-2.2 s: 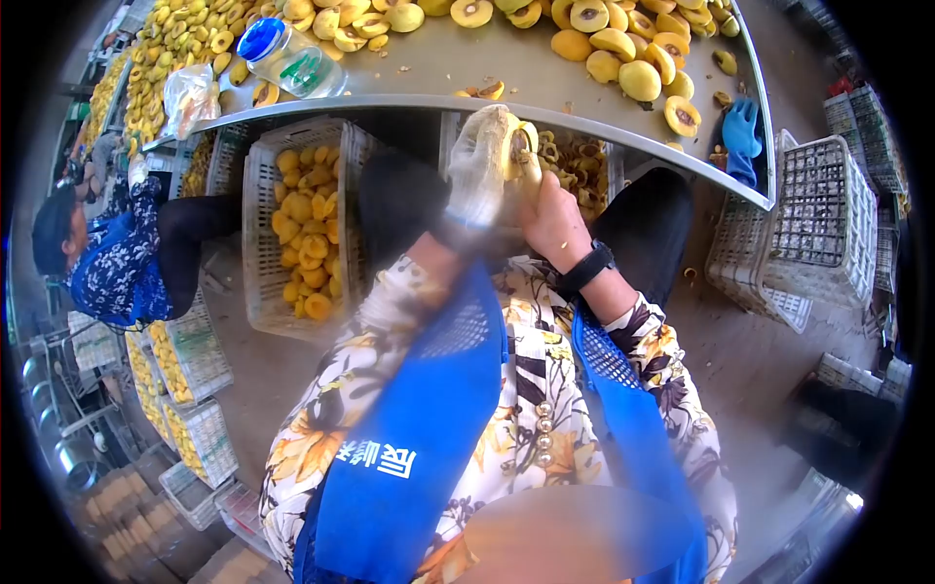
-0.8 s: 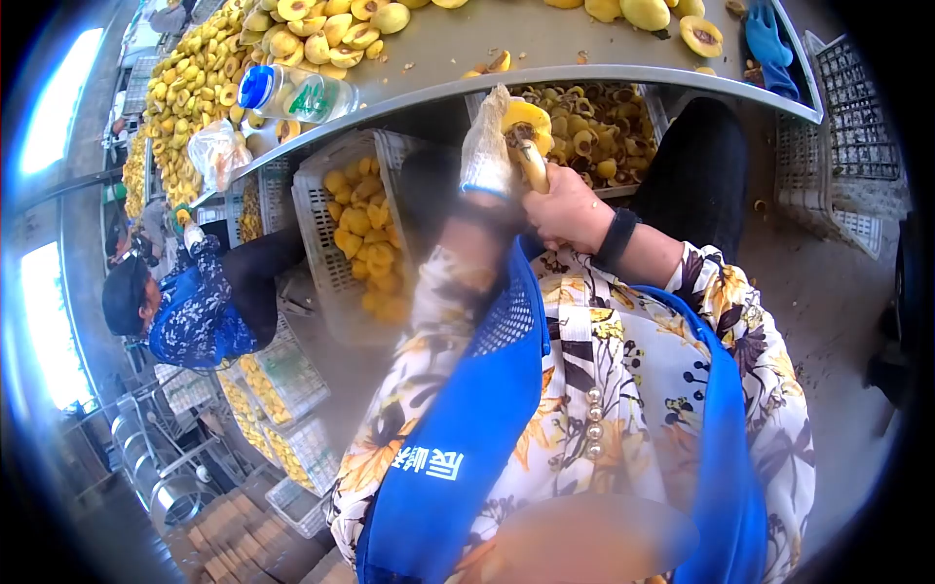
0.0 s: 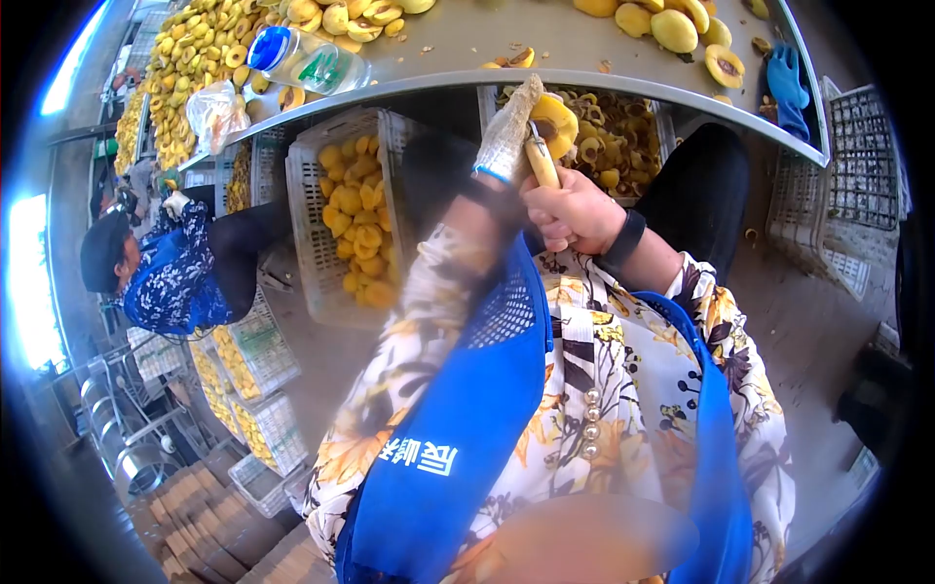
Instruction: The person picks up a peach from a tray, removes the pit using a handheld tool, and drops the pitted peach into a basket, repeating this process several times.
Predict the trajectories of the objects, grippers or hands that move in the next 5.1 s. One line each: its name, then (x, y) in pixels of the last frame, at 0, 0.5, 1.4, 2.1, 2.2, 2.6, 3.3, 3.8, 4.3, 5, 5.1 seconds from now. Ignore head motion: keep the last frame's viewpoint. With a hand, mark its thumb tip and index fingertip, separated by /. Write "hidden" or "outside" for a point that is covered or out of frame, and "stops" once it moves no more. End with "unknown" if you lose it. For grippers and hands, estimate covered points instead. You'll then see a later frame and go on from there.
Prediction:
wooden-handled pitting tool: (541, 161) (554, 150) (645, 168) (599, 116) (594, 118) (593, 140) (568, 137) (597, 160) (641, 105) (634, 90) (628, 88)
yellow peach half: (552, 124) (440, 131) hidden hidden hidden hidden hidden hidden hidden hidden hidden
yellow peach half: (673, 31) (673, 31) (695, 10) (566, 80) (572, 84) (575, 99) (478, 87) hidden hidden hidden hidden
yellow peach half: outside outside outside outside outside outside outside outside (610, 22) (605, 97) (600, 83)
left hand: (529, 80)/(550, 100) (393, 117)/(444, 113) (695, 40)/(709, 34) (543, 40)/(574, 52) (549, 49)/(576, 55) (566, 64)/(585, 64) (454, 56)/(493, 74) (626, 4)/outside outside (594, 39)/(614, 71) (570, 36)/(600, 62)
right hand: (527, 201)/(529, 192) (544, 181)/(552, 179) (637, 186)/(641, 177) (595, 142)/(608, 138) (592, 146)/(604, 140) (590, 165)/(594, 155) (566, 179)/(558, 179) (592, 182)/(603, 177) (630, 129)/(642, 130) (618, 110)/(633, 84) (612, 111)/(627, 82)

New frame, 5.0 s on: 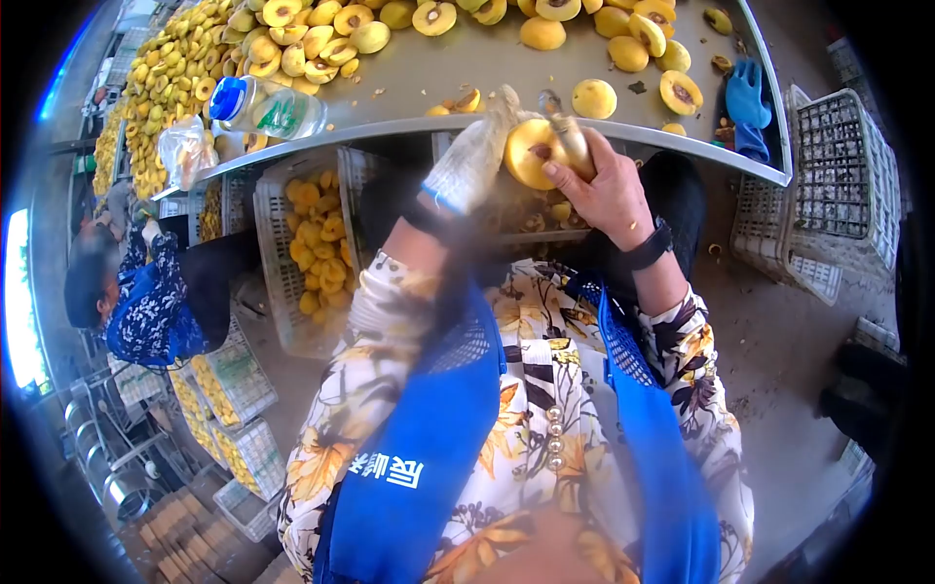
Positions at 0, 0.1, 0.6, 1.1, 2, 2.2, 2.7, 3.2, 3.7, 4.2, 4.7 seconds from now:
wooden-handled pitting tool: (570, 139) (564, 136) (560, 135) (536, 167) (520, 191) (510, 194) (509, 198) (489, 203) (493, 209) (476, 181) (561, 104)
yellow peach half: (535, 153) (531, 138) (530, 160) (500, 148) (515, 154) (513, 157) (521, 162) (509, 165) (490, 151) (441, 160) (320, 226)
left hand: (520, 99)/(547, 122) (498, 96)/(535, 113) (523, 146)/(535, 135) (465, 121)/(487, 117) (488, 121)/(507, 124) (490, 125)/(500, 128) (499, 123)/(518, 133) (486, 123)/(505, 138) (451, 125)/(479, 132) (400, 153)/(423, 140) (306, 213)/(301, 213)
right hand: (552, 162)/(570, 131) (546, 163)/(565, 129) (525, 172)/(560, 137) (528, 190)/(546, 181) (504, 220)/(506, 212) (495, 228)/(497, 220) (497, 220)/(502, 213) (477, 239)/(480, 233) (480, 232)/(484, 218) (460, 205)/(471, 173) (551, 116)/(567, 103)

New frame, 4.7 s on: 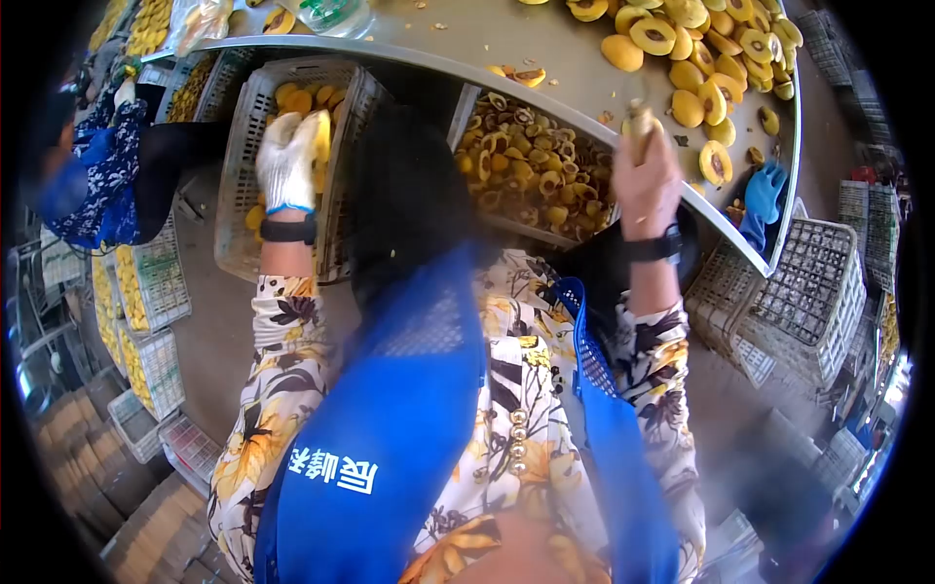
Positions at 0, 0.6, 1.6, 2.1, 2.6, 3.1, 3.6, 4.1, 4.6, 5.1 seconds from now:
wooden-handled pitting tool: (638, 128) (663, 66) (537, 163) (537, 154) (528, 167) (517, 172) (541, 125) (550, 137) (731, 140) (627, 101)
yellow peach half: (638, 131) (628, 91) (545, 136) (540, 120) (533, 132) (527, 140) (498, 134) (300, 123) hidden hidden
yellow peach half: (714, 164) (714, 164) (714, 164) (714, 164) (714, 164) (714, 164) (714, 164) (714, 164) (703, 156) (572, 126)
left hand: (313, 117)/(304, 115) (547, 120)/(559, 121) (534, 102)/(546, 104) (535, 88)/(545, 86) (546, 98)/(552, 100) (528, 93)/(547, 113) (497, 91)/(516, 104) (293, 96)/(287, 97) (442, 97)/(443, 89) (588, 130)/(584, 110)
right hand: (624, 134)/(642, 130) (633, 82)/(630, 79) (523, 191)/(541, 191) (518, 175)/(537, 175) (512, 187)/(526, 182) (494, 204)/(496, 199) (517, 139)/(537, 131) (561, 167)/(575, 172) (702, 158)/(720, 162) (613, 122)/(635, 99)

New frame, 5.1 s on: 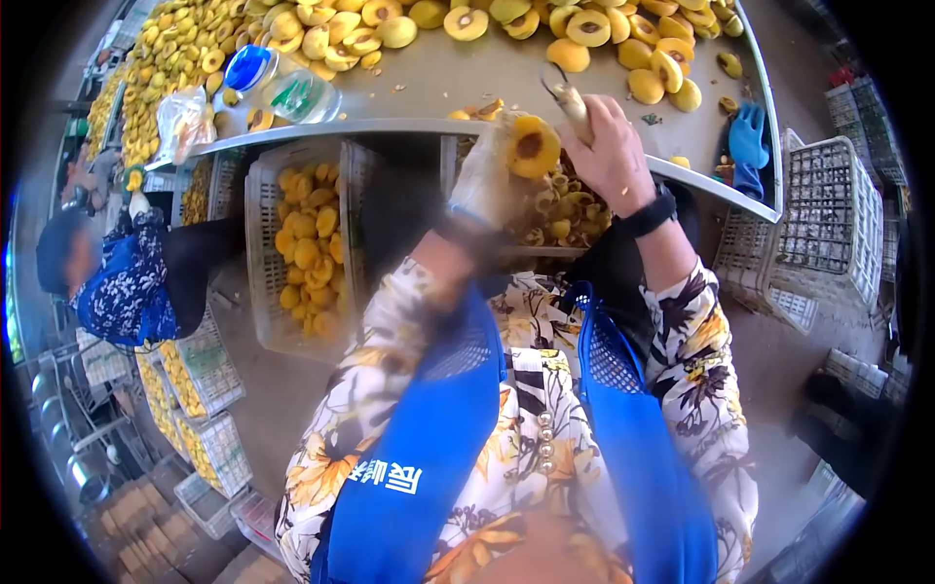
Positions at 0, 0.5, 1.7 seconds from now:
wooden-handled pitting tool: (570, 105) (548, 171) (504, 209)
yellow peach half: (530, 146) (523, 153) (512, 178)
left hand: (544, 146)/(538, 128) (500, 126)/(515, 121) (500, 142)/(507, 153)
right hand: (563, 130)/(577, 100) (538, 195)/(561, 192) (493, 245)/(489, 239)

